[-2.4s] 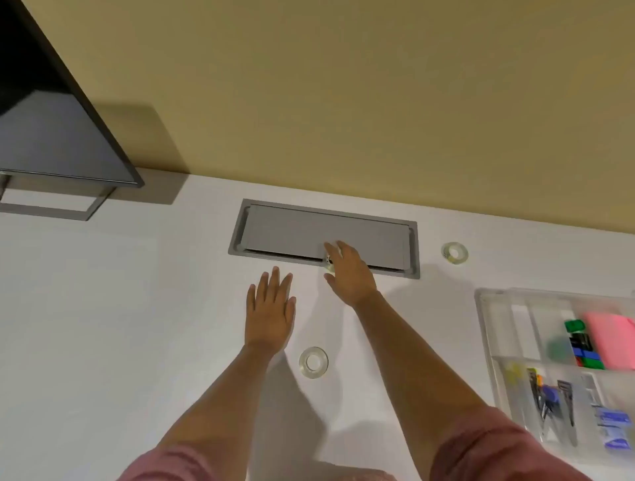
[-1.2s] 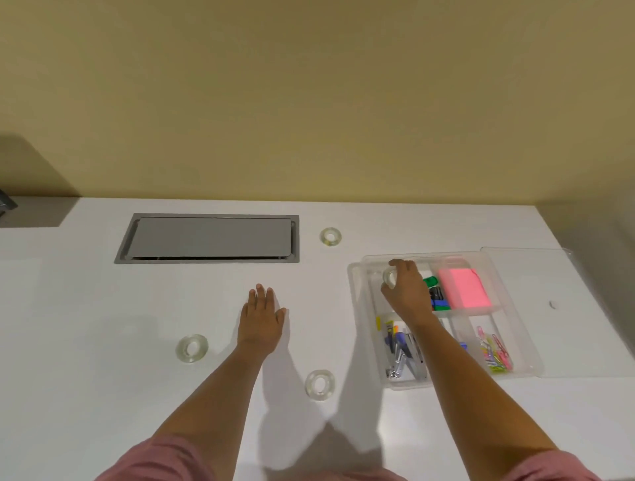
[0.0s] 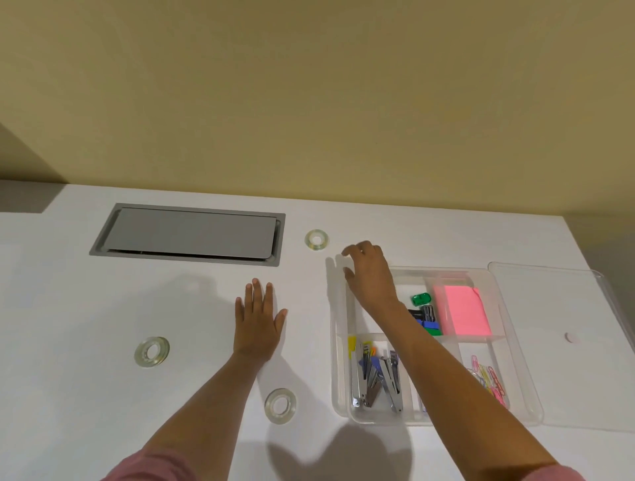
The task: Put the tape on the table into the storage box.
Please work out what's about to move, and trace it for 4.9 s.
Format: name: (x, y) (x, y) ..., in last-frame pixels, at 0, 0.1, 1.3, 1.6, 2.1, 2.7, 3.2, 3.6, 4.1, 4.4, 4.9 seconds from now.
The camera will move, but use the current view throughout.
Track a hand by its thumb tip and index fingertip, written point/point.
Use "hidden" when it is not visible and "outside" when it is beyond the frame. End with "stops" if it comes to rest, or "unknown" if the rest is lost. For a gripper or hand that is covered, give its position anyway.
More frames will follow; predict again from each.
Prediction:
clear tape roll: (316, 239) (316, 239) (377, 269) (372, 299) (371, 301) (373, 303) stops
clear tape roll: (281, 405) (281, 405) (281, 405) (281, 405) (281, 405) (281, 405) (281, 405) (277, 406) (285, 378) (350, 301) (369, 286)
left hand: (282, 307)/(264, 282) (283, 303)/(267, 279) (281, 309)/(271, 282) (283, 320)/(270, 294) (281, 333)/(270, 298) (269, 348)/(266, 313) (258, 369)/(256, 338) (255, 382)/(252, 349) (255, 389)/(253, 355) (265, 372)/(258, 341) (272, 343)/(265, 314)
right hand: (349, 265)/(346, 250) (343, 256)/(341, 238) (375, 285)/(377, 259) (379, 309)/(371, 285) (385, 310)/(372, 287) (348, 315)/(338, 298) (286, 396)/(281, 368) (267, 427)/(275, 380) (285, 384)/(285, 348) (345, 315)/(351, 284) (366, 293)/(375, 273)

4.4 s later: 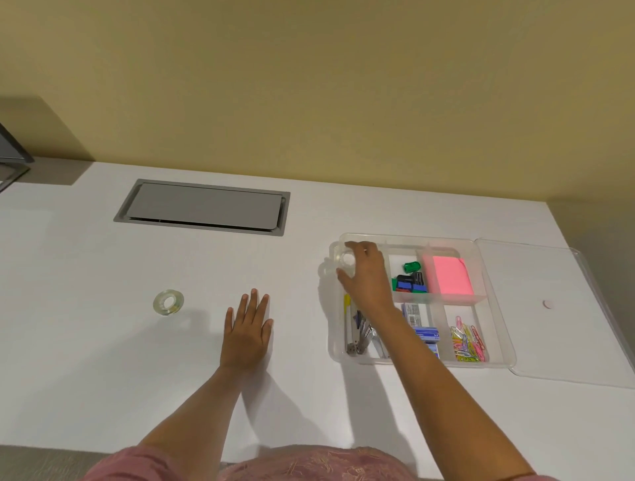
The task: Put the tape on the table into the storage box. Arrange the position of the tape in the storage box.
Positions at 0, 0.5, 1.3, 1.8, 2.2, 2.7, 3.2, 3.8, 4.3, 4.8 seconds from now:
clear tape roll: (346, 260) (364, 253) (358, 254) stops
clear tape roll: (169, 303) (169, 303) (169, 303) (169, 303) (169, 303) (164, 301) (231, 256) (367, 266) (361, 273) (361, 267)
left hand: (269, 315)/(263, 297) (276, 297)/(270, 275) (272, 302)/(267, 279) (217, 302)/(218, 278) (137, 296)/(148, 275) (134, 293)/(136, 270) (157, 297)/(158, 272) (250, 303)/(248, 278) (298, 283)/(298, 270) (342, 251)/(348, 245)
right hand: (341, 270)/(347, 244) (361, 257)/(369, 241) (354, 251)/(362, 239) (282, 263)/(290, 251) (198, 282)/(208, 265) (156, 306)/(157, 284) (221, 262)/(227, 241) (361, 275)/(366, 255) (363, 278)/(367, 257) (371, 267)/(368, 255)

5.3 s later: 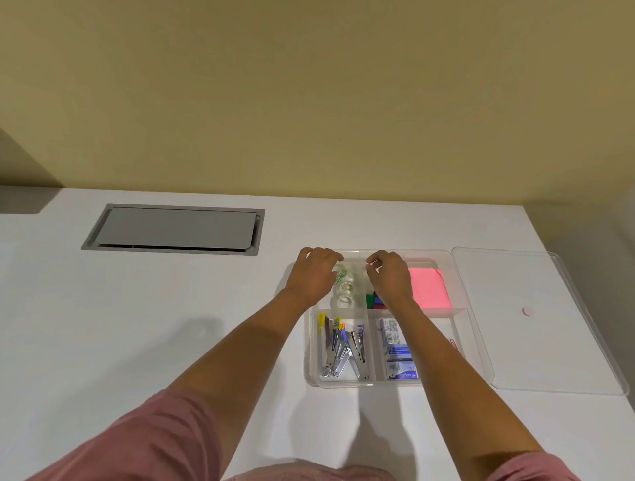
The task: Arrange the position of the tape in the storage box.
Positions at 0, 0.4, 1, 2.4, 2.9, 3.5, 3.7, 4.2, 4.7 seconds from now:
clear tape roll: (342, 270) (346, 274) (340, 283) hidden hidden hidden hidden hidden hidden
left hand: (333, 267)/(340, 255) (329, 276)/(346, 256) (327, 277)/(336, 264) (326, 277)/(338, 269) (338, 273)/(344, 252) (328, 281)/(330, 264) (327, 276)/(325, 262) stops
right hand: (374, 264)/(371, 262) (374, 266)/(371, 263) (349, 285)/(344, 277) (370, 259)/(368, 251) (360, 259)/(366, 252) (346, 268)/(345, 267) (340, 276)/(345, 272) (353, 270)/(353, 271) (355, 275)/(351, 270)

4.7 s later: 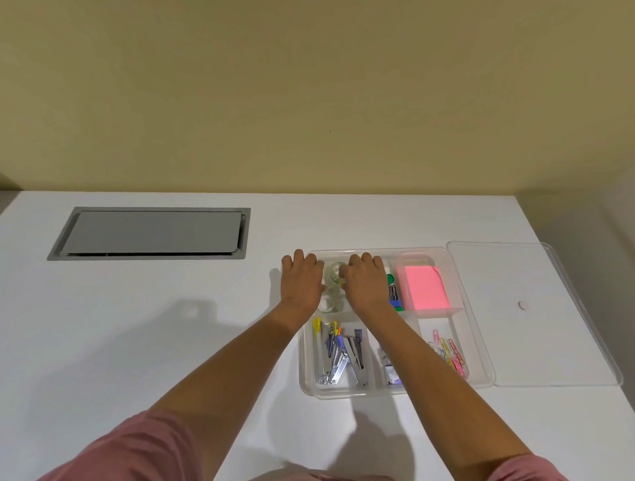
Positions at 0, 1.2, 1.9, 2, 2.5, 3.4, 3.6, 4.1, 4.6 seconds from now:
left hand: (324, 278)/(318, 262) (321, 280)/(318, 270) (318, 290)/(319, 287) (317, 289)/(318, 285) (319, 292)/(318, 283) (317, 288)/(318, 283) (314, 286)/(318, 284) (316, 281)/(323, 270) (315, 284)/(326, 274)
right hand: (350, 276)/(345, 271) (351, 274)/(344, 266) (355, 290)/(351, 284) (355, 290)/(352, 284) (362, 274)/(362, 272) (353, 276)/(345, 266) (352, 276)/(341, 264) (347, 276)/(335, 265) (351, 279)/(342, 277)

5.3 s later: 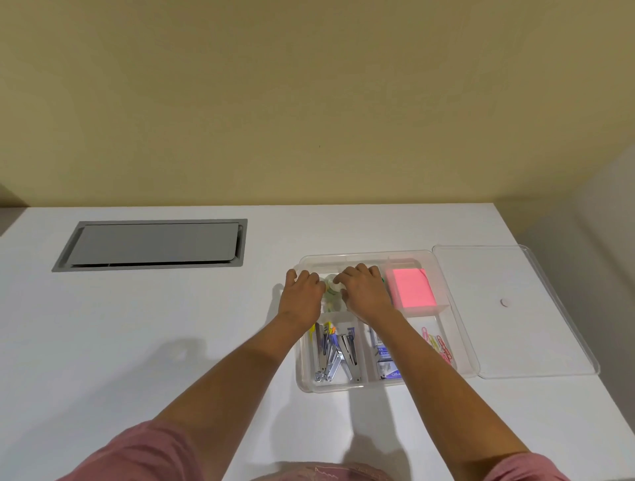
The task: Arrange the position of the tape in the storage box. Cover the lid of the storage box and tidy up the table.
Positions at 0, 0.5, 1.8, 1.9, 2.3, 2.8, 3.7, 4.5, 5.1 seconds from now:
clear plastic box lid with red dot: (504, 303) (504, 303) (504, 303) (505, 304) (518, 294) (543, 218) (509, 197) (403, 303) (383, 327)
left hand: (309, 293)/(320, 285) (311, 305)/(319, 294) (493, 305)/(464, 286) (487, 306)/(452, 292) (485, 278)/(462, 265) (496, 215)/(469, 194) (398, 148)/(377, 147) (314, 245)/(313, 241) (298, 279)/(295, 275)
right hand: (346, 286)/(336, 277) (357, 306)/(352, 290) (557, 314)/(559, 300) (554, 318)/(556, 305) (564, 303)/(558, 298) (611, 234)/(591, 221) outside (475, 270)/(473, 249) (453, 291)/(447, 274)

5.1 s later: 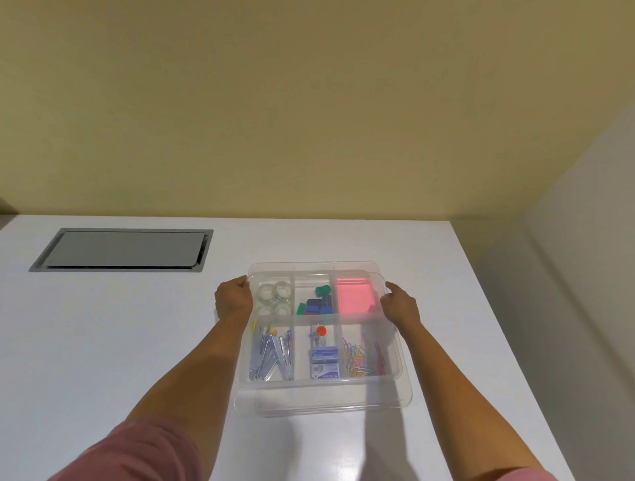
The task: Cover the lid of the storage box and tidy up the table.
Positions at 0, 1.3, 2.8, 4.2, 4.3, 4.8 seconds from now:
clear plastic box lid with red dot: (321, 331) (320, 315) stops
left hand: (243, 283)/(243, 279) (248, 264)/(256, 273) (249, 310)/(251, 324) (246, 362)/(248, 379) (247, 363)/(237, 365) (278, 333)/(262, 309)
right hand: (389, 298)/(388, 283) (376, 264)/(380, 277) (385, 312)/(386, 314) (394, 362)/(391, 359) (394, 362)/(396, 355) (362, 331)/(377, 306)

